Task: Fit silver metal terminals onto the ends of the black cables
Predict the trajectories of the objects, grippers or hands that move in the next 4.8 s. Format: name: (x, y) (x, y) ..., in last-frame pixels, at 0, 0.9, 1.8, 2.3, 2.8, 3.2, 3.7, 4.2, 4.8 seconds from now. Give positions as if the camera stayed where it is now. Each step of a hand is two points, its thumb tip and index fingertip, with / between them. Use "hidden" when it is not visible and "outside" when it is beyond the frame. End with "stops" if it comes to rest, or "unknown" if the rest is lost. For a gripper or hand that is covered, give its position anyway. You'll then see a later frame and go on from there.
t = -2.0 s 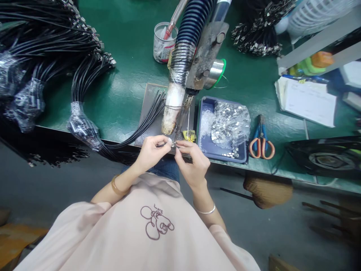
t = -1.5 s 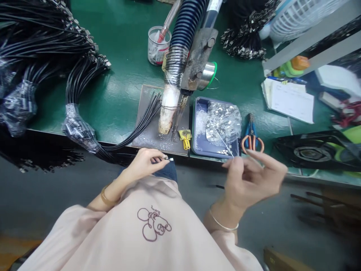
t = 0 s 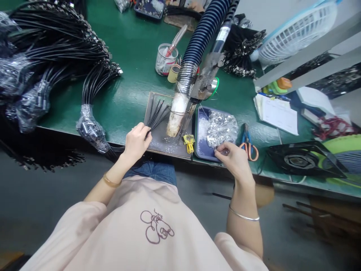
black cable: (150, 130) (168, 149) (170, 155) (168, 155) (167, 160) (167, 156) (166, 153) (167, 156) (166, 158)
silver metal terminal: hidden (188, 148) (184, 154) (181, 154) (179, 163) (180, 156) (179, 151) (180, 156) (180, 160)
left hand: (148, 132)/(150, 133) (184, 151)/(175, 152) (187, 155)/(182, 161) (186, 154)/(175, 164) (182, 163)/(175, 171) (184, 157)/(177, 160) (184, 154)/(177, 156) (186, 155)/(175, 164) (185, 162)/(178, 165)
right hand: (215, 152)/(219, 154) (190, 152)/(188, 154) (184, 152)/(185, 158) (182, 153)/(179, 154) (179, 161)/(179, 165) (182, 154)/(181, 157) (182, 155)/(178, 155) (181, 155)/(179, 156) (181, 158)/(179, 160)

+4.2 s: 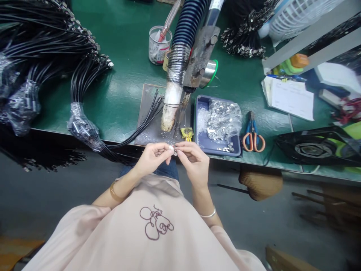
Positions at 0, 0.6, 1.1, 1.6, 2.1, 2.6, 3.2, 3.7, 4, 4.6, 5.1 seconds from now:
black cable: (161, 152) (161, 154) (161, 152) (161, 151) (160, 148) (161, 144) stops
silver metal terminal: (175, 151) (175, 156) (176, 150) (175, 151) (174, 146) (174, 142) stops
left hand: (180, 151)/(171, 160) (180, 158)/(173, 161) (176, 155)/(174, 157) (178, 154)/(171, 156) (176, 149)/(173, 151) (176, 145)/(173, 147) (175, 141)/(173, 141) stops
right hand: (177, 151)/(174, 151) (176, 153)/(175, 156) (178, 152)/(176, 155) (181, 155)/(177, 157) (181, 151)/(176, 153) (178, 147)/(176, 150) (177, 143)/(174, 145) stops

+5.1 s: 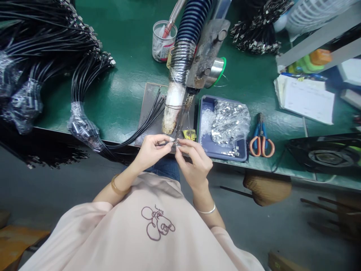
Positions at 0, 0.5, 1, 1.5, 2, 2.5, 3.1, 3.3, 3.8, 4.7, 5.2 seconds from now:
black cable: (161, 144) (161, 144) (161, 145) (162, 151) (161, 148) stops
silver metal terminal: (176, 142) (175, 142) (175, 143) (176, 154) (176, 146) (176, 142) stops
left hand: (177, 146)/(174, 146) (177, 146)/(173, 146) (178, 145)/(171, 147) (182, 157)/(172, 159) (180, 149)/(172, 150) (180, 145)/(172, 146) (178, 146)/(172, 145) (175, 146)/(171, 146) (176, 146)/(173, 145) stops
right hand: (178, 147)/(175, 151) (179, 146)/(175, 149) (179, 148)/(176, 151) (179, 154)/(178, 159) (198, 152)/(200, 149) (180, 148)/(179, 152) stops

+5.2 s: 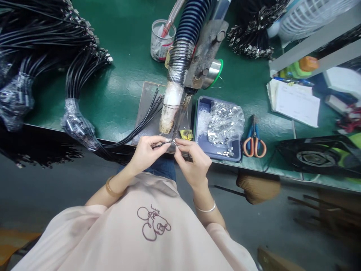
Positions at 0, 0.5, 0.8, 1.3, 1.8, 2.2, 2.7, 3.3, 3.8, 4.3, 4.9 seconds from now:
black cable: (159, 145) (157, 145) (157, 148) (159, 153) (159, 156) (163, 160) (163, 154) (163, 152) (161, 151) (161, 153) (162, 154)
silver metal terminal: (173, 142) (172, 140) (171, 142) (175, 149) (175, 153) (178, 159) (176, 156) (175, 153) (172, 153) (173, 154) (175, 149)
thin solder wire: hidden hidden hidden hidden (215, 146) hidden hidden hidden (207, 107) (206, 107) (188, 127)
left hand: (171, 145)/(171, 146) (170, 144)/(170, 144) (168, 145)/(173, 144) (173, 151)/(171, 154) (172, 158)/(172, 159) (175, 159)/(174, 165) (180, 158)/(171, 162) (178, 156)/(173, 156) (175, 156)/(167, 155) (176, 157)/(168, 156) (172, 153)/(167, 155)
right hand: (177, 147)/(176, 152) (176, 146)/(174, 151) (176, 148)/(175, 154) (181, 147)/(181, 152) (221, 153)/(216, 153) (201, 135)/(200, 139) (200, 141)/(200, 143) (206, 139)/(206, 143) (210, 139)/(208, 142) (205, 143)/(207, 147) (180, 148)/(181, 150)

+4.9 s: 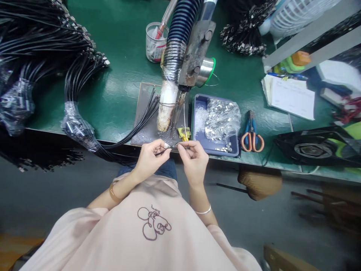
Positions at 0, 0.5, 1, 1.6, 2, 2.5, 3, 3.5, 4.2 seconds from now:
black cable: (161, 152) (161, 152) (162, 152) (162, 156) (157, 148) (157, 144) (157, 144) (161, 157) (157, 164)
silver metal terminal: (173, 147) (174, 147) (174, 147) (175, 151) (170, 146) (170, 140) (171, 141) (173, 158) (170, 168)
left hand: (171, 151)/(166, 153) (170, 151)/(165, 155) (169, 151)/(164, 155) (170, 154)/(172, 157) (173, 148)/(168, 151) (170, 142)/(167, 145) (169, 142)/(167, 146) (170, 161)/(167, 164) (166, 165)/(165, 167)
right hand: (178, 145)/(180, 148) (180, 145)/(181, 147) (178, 146)/(177, 148) (179, 146)/(181, 156) (182, 147)/(183, 150) (175, 144)/(172, 148) (175, 145)/(174, 150) (184, 152)/(181, 155) (213, 138)/(215, 143)

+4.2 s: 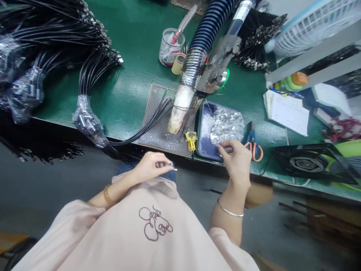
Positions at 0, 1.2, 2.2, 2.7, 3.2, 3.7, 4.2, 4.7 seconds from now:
black cable: hidden (167, 160) (167, 149) (168, 150) (168, 149) (168, 152) (167, 150) (166, 148)
silver metal terminal: hidden hidden hidden (221, 150) (197, 147) (180, 149) stops
left hand: (172, 166)/(170, 168) (178, 165)/(183, 165) (185, 151)/(177, 151) (182, 156)/(182, 152) (185, 151)/(176, 153) (180, 151)/(178, 155) (184, 152)/(176, 154) (185, 150)/(177, 152)
right hand: (218, 144)/(220, 148) (220, 145)/(222, 147) (218, 149)/(220, 151) (224, 149)/(226, 151) (201, 151)/(197, 154) (184, 151)/(182, 153) (188, 151)/(182, 151) (186, 153)/(184, 154)

